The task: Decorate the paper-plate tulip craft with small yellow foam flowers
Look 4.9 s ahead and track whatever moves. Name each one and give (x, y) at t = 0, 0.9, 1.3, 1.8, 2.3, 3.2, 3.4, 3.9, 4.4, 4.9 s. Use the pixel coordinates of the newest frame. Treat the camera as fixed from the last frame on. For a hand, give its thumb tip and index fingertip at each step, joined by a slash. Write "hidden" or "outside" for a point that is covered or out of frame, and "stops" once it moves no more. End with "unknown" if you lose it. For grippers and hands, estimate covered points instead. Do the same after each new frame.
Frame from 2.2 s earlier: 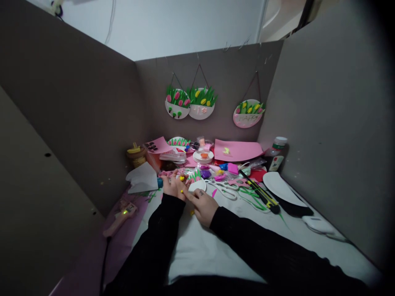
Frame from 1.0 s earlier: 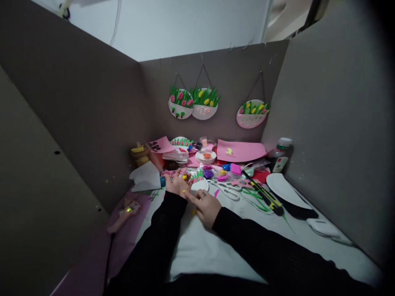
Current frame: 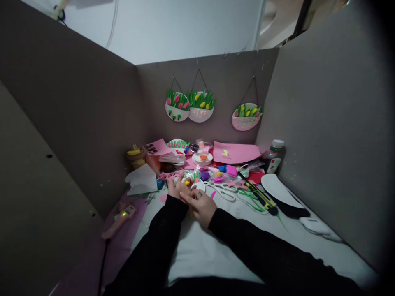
tiny yellow clay ball: hidden hidden (183, 197) (182, 196) (182, 196) (187, 199) (189, 201) (194, 211) hidden hidden
left hand: (165, 178)/(182, 175) (165, 178)/(181, 175) (165, 178)/(181, 174) (162, 180)/(177, 174) (163, 179)/(179, 174) (171, 179)/(187, 177) (170, 178)/(186, 176) (187, 212)/(189, 199) (192, 217)/(192, 214) (193, 218)/(193, 212)
right hand: (194, 207)/(181, 194) (193, 212)/(180, 196) (196, 208)/(183, 194) (194, 211)/(179, 197) (195, 207)/(182, 195) (190, 202)/(185, 197) (190, 200)/(187, 198) (194, 215)/(195, 212) (192, 221)/(195, 217) (195, 217)/(197, 216)

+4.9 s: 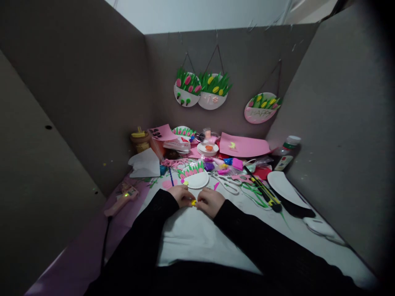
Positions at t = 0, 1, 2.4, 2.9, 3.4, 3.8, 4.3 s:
yellow clay lump: hidden (180, 183) (191, 181) (194, 181) (197, 181) (184, 172) (189, 174)
left hand: (195, 205)/(195, 199) (179, 171)/(182, 171) (197, 174)/(197, 176) (202, 182)/(201, 190) (180, 166)/(196, 169) (164, 166)/(181, 162) (164, 166)/(183, 161)
right hand: (196, 205)/(198, 203) (203, 189)/(200, 188) (206, 182)/(202, 179) (203, 183)/(198, 180) (196, 189)/(188, 183) (190, 198)/(185, 184) (188, 201)/(184, 185)

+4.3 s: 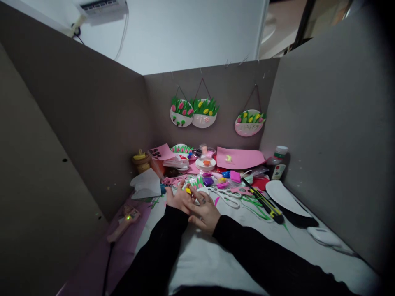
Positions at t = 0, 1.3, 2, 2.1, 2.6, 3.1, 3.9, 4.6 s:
left hand: (164, 185)/(182, 179) (166, 185)/(182, 180) (167, 186)/(183, 180) (165, 186)/(181, 180) (166, 186)/(181, 182) (167, 185)/(182, 181) (175, 185)/(189, 183) (168, 186)/(184, 181)
right hand: (189, 219)/(184, 203) (186, 229)/(183, 202) (186, 228)/(183, 200) (186, 233)/(181, 206) (186, 233)/(182, 203) (186, 234)/(181, 207) (193, 208)/(189, 207) (189, 221)/(183, 203)

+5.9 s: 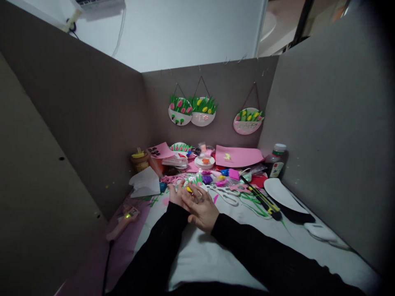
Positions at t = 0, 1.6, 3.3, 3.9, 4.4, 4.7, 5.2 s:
yellow clay lump: (189, 189) (194, 194) (196, 194) (194, 191) stops
tiny yellow clay ball: hidden (190, 205) (190, 205) (190, 195) (188, 195) stops
left hand: (167, 184)/(183, 180) (177, 183)/(190, 180) (178, 184)/(192, 180) (174, 184)/(191, 180) stops
right hand: (185, 222)/(182, 198) (193, 205)/(189, 204) (194, 203)/(190, 201) (193, 208)/(189, 193) (190, 214)/(187, 197) stops

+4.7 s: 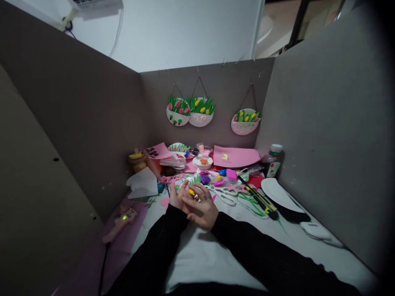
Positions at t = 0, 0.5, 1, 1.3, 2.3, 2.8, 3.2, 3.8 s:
tiny yellow clay ball: (185, 196) (183, 197) hidden hidden (182, 200) (185, 201) (186, 202) (189, 206)
right hand: (188, 216)/(184, 199) (186, 218)/(184, 196) (186, 220)/(184, 197) (186, 222)/(184, 199) (187, 218)/(183, 200) (184, 222)/(180, 202) (192, 206)/(186, 200) (193, 206)/(189, 204)

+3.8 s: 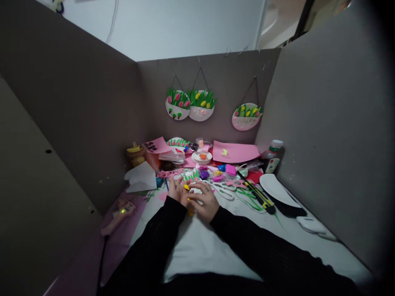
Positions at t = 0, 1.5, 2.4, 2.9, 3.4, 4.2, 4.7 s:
pink sculpting tool: (213, 193) (213, 193) (213, 193) (213, 193) (208, 199) (202, 196) (204, 192)
right hand: (192, 200)/(188, 198) (195, 213)/(195, 211) (194, 211)/(194, 211) (194, 212)/(193, 210) (208, 206)/(206, 204) (204, 188)/(206, 184) (199, 197)/(200, 198)

